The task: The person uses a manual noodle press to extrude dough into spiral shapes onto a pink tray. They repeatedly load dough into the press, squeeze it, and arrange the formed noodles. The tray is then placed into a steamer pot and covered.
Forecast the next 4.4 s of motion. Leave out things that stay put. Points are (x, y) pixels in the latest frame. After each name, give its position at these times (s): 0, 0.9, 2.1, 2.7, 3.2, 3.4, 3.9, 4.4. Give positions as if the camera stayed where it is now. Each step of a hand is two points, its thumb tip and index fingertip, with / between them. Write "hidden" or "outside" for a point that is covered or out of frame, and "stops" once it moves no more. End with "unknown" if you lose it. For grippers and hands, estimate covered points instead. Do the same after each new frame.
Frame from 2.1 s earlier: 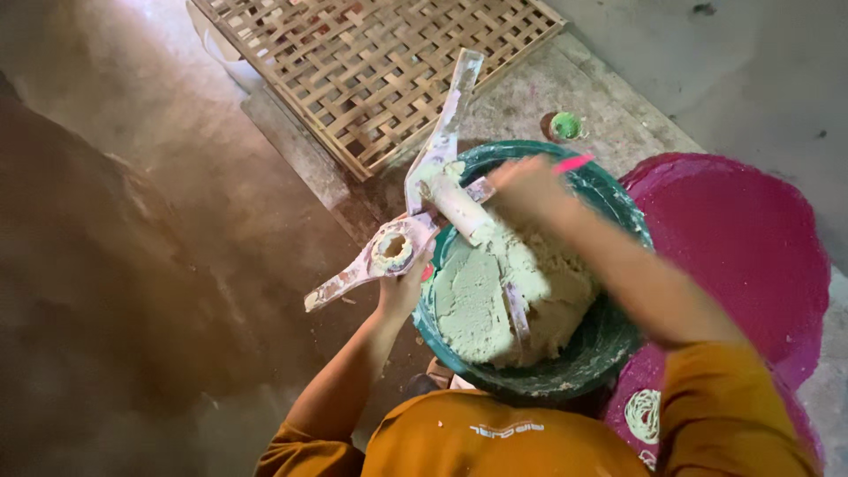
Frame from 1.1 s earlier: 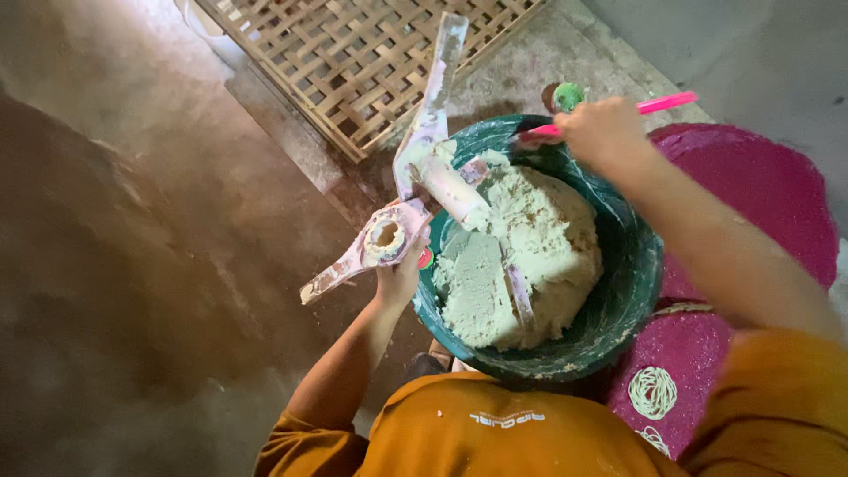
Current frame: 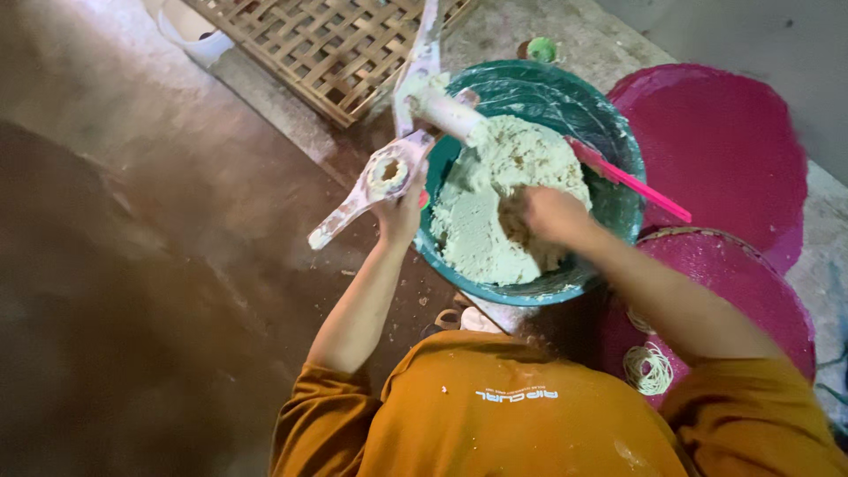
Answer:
manual noodle press: (404, 146) (407, 145) (525, 238) (498, 216) (477, 158) (477, 159) (456, 164) (439, 141)
flat wooden dough stick: (517, 209) (500, 244) (549, 246) (538, 236) (497, 227) (520, 191) (604, 124) (543, 187)
left hand: (421, 167)/(407, 160) (422, 167)/(412, 155) (539, 271)/(552, 211) (483, 238)/(507, 195) (479, 179)/(462, 117) (488, 189)/(484, 146) (435, 217)/(447, 184) (465, 194)/(462, 173)
right hand: (521, 216)/(521, 203) (524, 253)/(509, 242) (591, 283)/(580, 264) (584, 272)/(576, 252) (551, 271)/(535, 238) (551, 227)/(546, 198) (678, 177)/(675, 139) (578, 220)/(564, 201)

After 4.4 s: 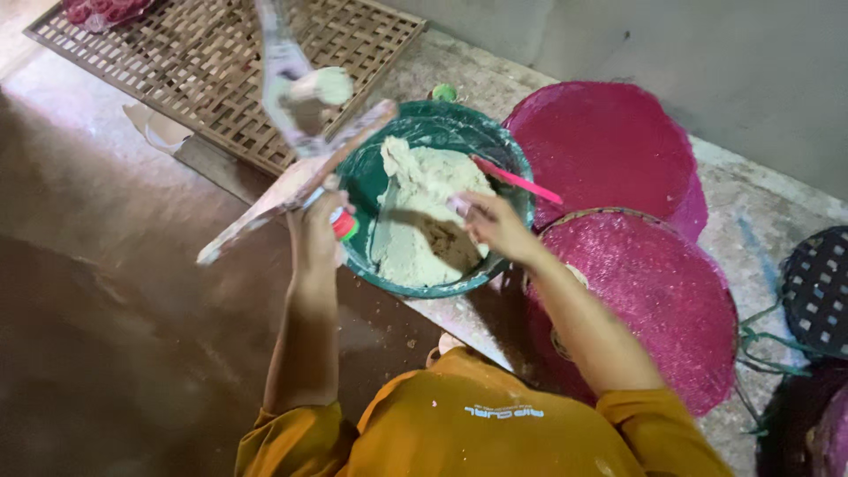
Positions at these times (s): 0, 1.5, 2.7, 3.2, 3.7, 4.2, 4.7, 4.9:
manual noodle press: (307, 156) (839, 407) (694, 357) (676, 334) (680, 328) (716, 319) (663, 276) (662, 280)
flat wooden dough stick: (431, 188) (413, 229) stops
left hand: (342, 197)/(337, 181) (546, 352)/(514, 307) (617, 253)/(634, 256) (609, 240)/(624, 250) (605, 242)/(647, 268) (603, 355)/(623, 310) (596, 191)/(622, 211) (600, 200)/(619, 220)
right hand: (461, 209)/(450, 197) (761, 469)/(751, 413) (747, 389)/(723, 438) (729, 374)/(715, 414) (739, 372)/(720, 402) (767, 375)/(738, 398) (708, 312)/(696, 352) (709, 312)/(704, 358)

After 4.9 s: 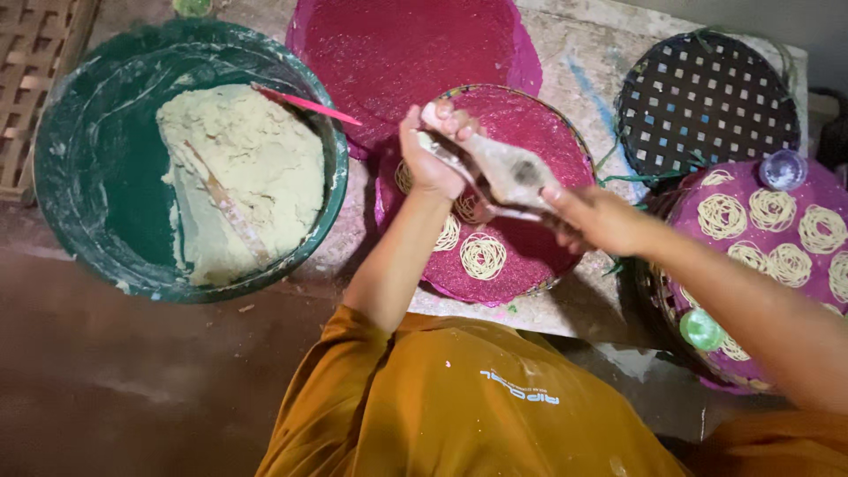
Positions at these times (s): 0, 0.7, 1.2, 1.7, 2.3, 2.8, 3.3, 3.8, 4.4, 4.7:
manual noodle press: (501, 172) (503, 144) (544, 133) (606, 177) (530, 158) (495, 130) (509, 121) (519, 104) (562, 75) (423, 294)
left hand: (413, 101)/(439, 119) (413, 87)/(455, 83) (454, 200)/(464, 174) (480, 228)/(480, 226) (466, 118)/(478, 94) (436, 51)/(441, 76) (444, 44)/(446, 69) (442, 59)/(486, 96) (473, 151)/(493, 91) (467, 321)/(488, 273)
right hand: (549, 190)/(557, 232) (547, 171)/(546, 196) (577, 176)/(562, 190) (637, 249)/(581, 237) (570, 204)/(547, 238) (533, 147)/(536, 179) (543, 140)/(547, 170) (557, 133)/(563, 161) (567, 137)/(577, 126) (519, 306)/(554, 247)

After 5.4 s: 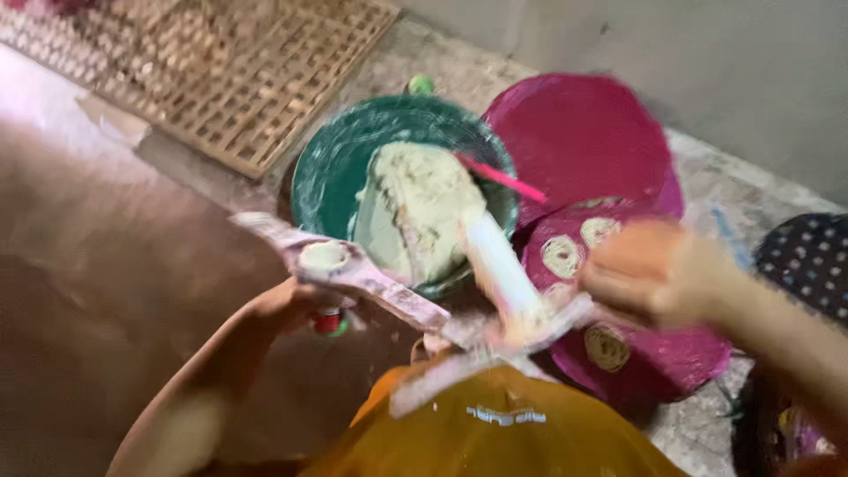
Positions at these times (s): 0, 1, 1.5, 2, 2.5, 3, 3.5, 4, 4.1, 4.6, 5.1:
manual noodle press: (417, 305) (317, 197) (315, 195) (323, 183) (407, 221) (409, 225) (374, 224) (334, 205) (347, 205) (349, 187) (409, 204)
flat wooden dough stick: (407, 232) (423, 202) (391, 224) (414, 212) (429, 217) (419, 230) (418, 222) (370, 178) (358, 194) (394, 212) (388, 236)
left hand: (345, 308)/(365, 287) (336, 208)/(316, 190) (336, 203)/(313, 183) (341, 196)/(321, 171) (438, 249)/(426, 210) (420, 247)/(411, 206) (392, 227)/(378, 188) (355, 208)/(336, 185) (360, 207)/(333, 179) (368, 205)/(332, 164) (418, 257)/(427, 249)
right hand: (591, 297)/(590, 279) (414, 175)/(409, 178) (409, 220)/(411, 218) (456, 210)/(449, 209) (448, 237)/(444, 230) (442, 246)/(441, 241) (481, 217)/(469, 217) (434, 210)/(405, 185) (416, 227)/(386, 195) (429, 237)/(419, 214) (486, 218)/(462, 154)

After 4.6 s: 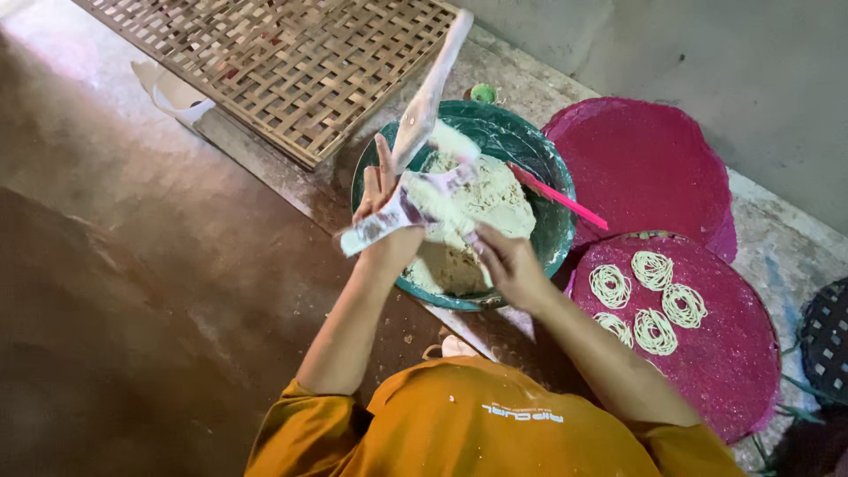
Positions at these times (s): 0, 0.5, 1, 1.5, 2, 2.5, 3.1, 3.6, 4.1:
manual noodle press: (411, 186) (473, 211) (653, 401) (745, 416) outside (777, 415) (712, 385) (696, 366) (697, 359)
flat wooden dough stick: (448, 216) (438, 240) (430, 263) stops
round tray with pink mesh: (673, 334) (673, 334) (673, 334) (673, 334) (662, 340) (651, 339) (667, 345) stops
left hand: (426, 206)/(399, 161) (467, 263)/(475, 257) (646, 415)/(641, 394) (682, 416)/(686, 372) (568, 365)/(566, 324) (609, 280)/(615, 250) (633, 295)/(656, 281) (620, 262)/(638, 272) (626, 255)/(656, 264)
right hand: (483, 246)/(476, 221) (569, 236)/(546, 167) (709, 467)/(773, 463) outside/(725, 446) outside outside/(745, 447) (772, 440)/(716, 467) (747, 421)/(715, 459) (743, 412)/(716, 447)

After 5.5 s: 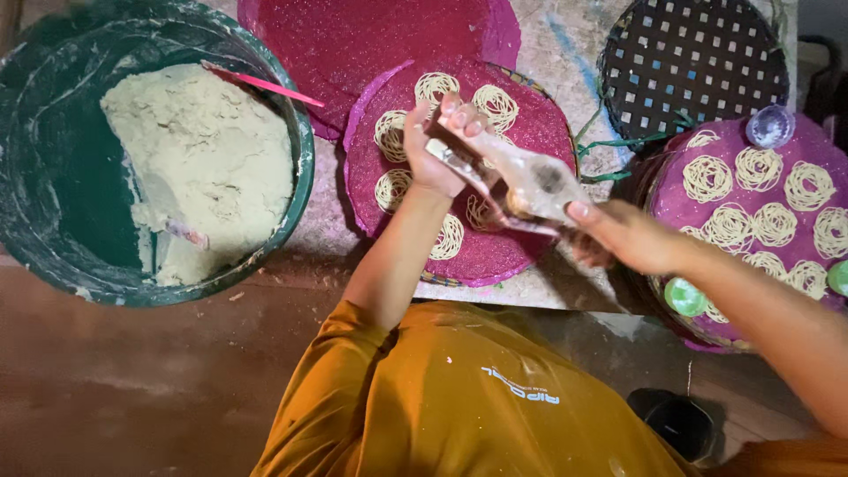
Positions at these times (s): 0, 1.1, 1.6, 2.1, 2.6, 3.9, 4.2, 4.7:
manual noodle press: (521, 183) (543, 139) (568, 226) (572, 196) (575, 179) (563, 141) (563, 128) (587, 124)
left hand: (425, 96)/(444, 115) (465, 179)/(472, 150) (473, 123)/(505, 149) (491, 100)/(508, 131) (496, 91)/(524, 109) (484, 50)/(505, 84) (485, 35)/(506, 69) (518, 68)/(553, 84)
right hand: (579, 201)/(575, 241) (585, 182)/(577, 201) (621, 248)/(605, 289) (618, 227)/(610, 245) (625, 213)/(617, 234) (605, 165)/(608, 191) (607, 156)/(605, 169) (627, 156)/(628, 177)

